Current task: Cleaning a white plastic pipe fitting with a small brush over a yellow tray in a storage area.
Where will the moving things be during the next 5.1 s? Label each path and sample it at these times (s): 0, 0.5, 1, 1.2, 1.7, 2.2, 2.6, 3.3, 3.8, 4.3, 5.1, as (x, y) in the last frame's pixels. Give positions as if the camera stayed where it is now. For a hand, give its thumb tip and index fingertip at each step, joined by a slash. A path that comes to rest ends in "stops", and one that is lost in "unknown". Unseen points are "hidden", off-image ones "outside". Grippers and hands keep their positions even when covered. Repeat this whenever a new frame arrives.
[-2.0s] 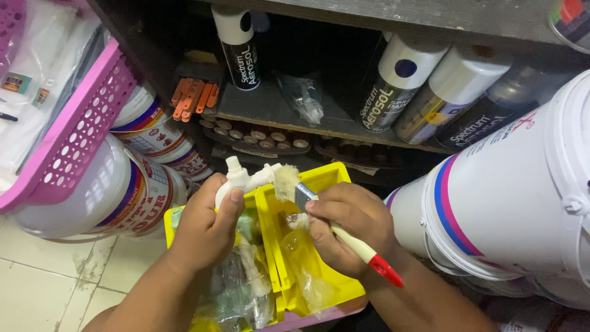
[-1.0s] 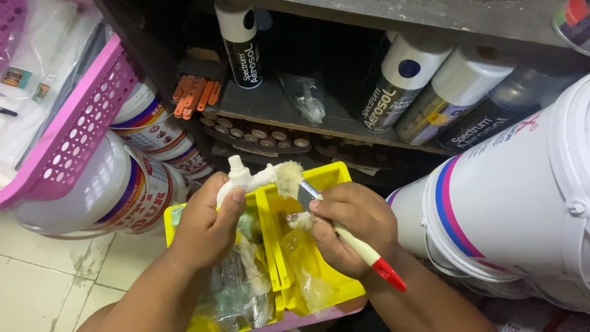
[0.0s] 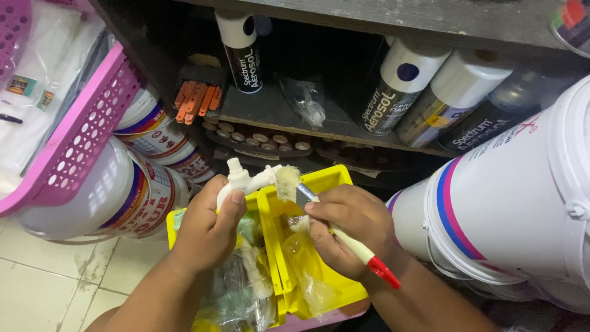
small paintbrush with red-tipped cream handle: (332, 226) (335, 230) (342, 233) (337, 234) (335, 229) (336, 228) (332, 225) (327, 228) (336, 233) (328, 232) (325, 216)
right hand: (308, 224)/(308, 210) (314, 227)/(313, 216) (317, 230)/(317, 216) (315, 229)/(314, 219) (313, 226)/(313, 215) (315, 225)/(314, 212) (308, 219)/(308, 206) (302, 220)/(300, 206) (306, 225)/(305, 212) (302, 226)/(300, 214) (300, 215)/(301, 202)

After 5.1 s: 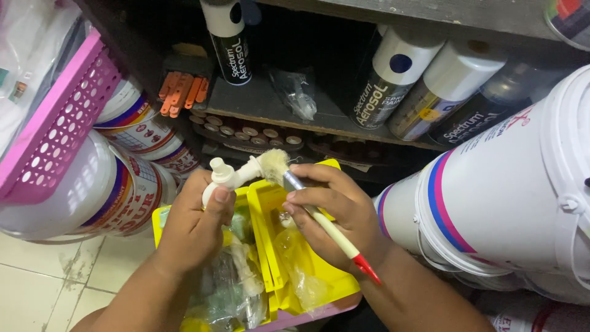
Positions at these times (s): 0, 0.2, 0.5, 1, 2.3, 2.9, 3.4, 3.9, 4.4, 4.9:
white plastic faucet fitting: (229, 179) (222, 174) (229, 181) (230, 190) (234, 200) (243, 214) (239, 216) (236, 220) stops
small paintbrush with red-tipped cream handle: (314, 213) (312, 221) (316, 220) (323, 228) (338, 165) (336, 174) (330, 171) (331, 175) (326, 174) (329, 188)
left hand: (223, 189)/(227, 195) (216, 185)/(225, 188) (222, 190)/(225, 196) (239, 201)/(226, 201) (247, 206)/(250, 199) (255, 225)/(255, 213) (252, 222)/(240, 227) (252, 226)/(238, 225) stops
right hand: (289, 212)/(290, 199) (290, 218)/(288, 211) (292, 216)/(291, 209) (298, 228)/(298, 216) (303, 199)/(307, 161) (309, 215)/(305, 180) (304, 209)/(304, 179) (312, 213)/(304, 184) (296, 207)/(299, 181) (298, 225)/(300, 193)

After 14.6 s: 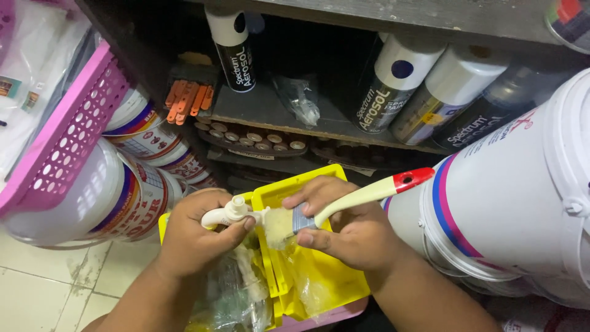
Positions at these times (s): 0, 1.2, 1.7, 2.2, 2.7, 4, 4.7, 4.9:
right hand: (298, 235)/(305, 211) (297, 224)/(310, 206) (298, 231)/(310, 212) (301, 232)/(310, 214) (299, 227)/(308, 210) (299, 221)/(314, 206) (300, 222)/(314, 209) (300, 229)/(311, 213)

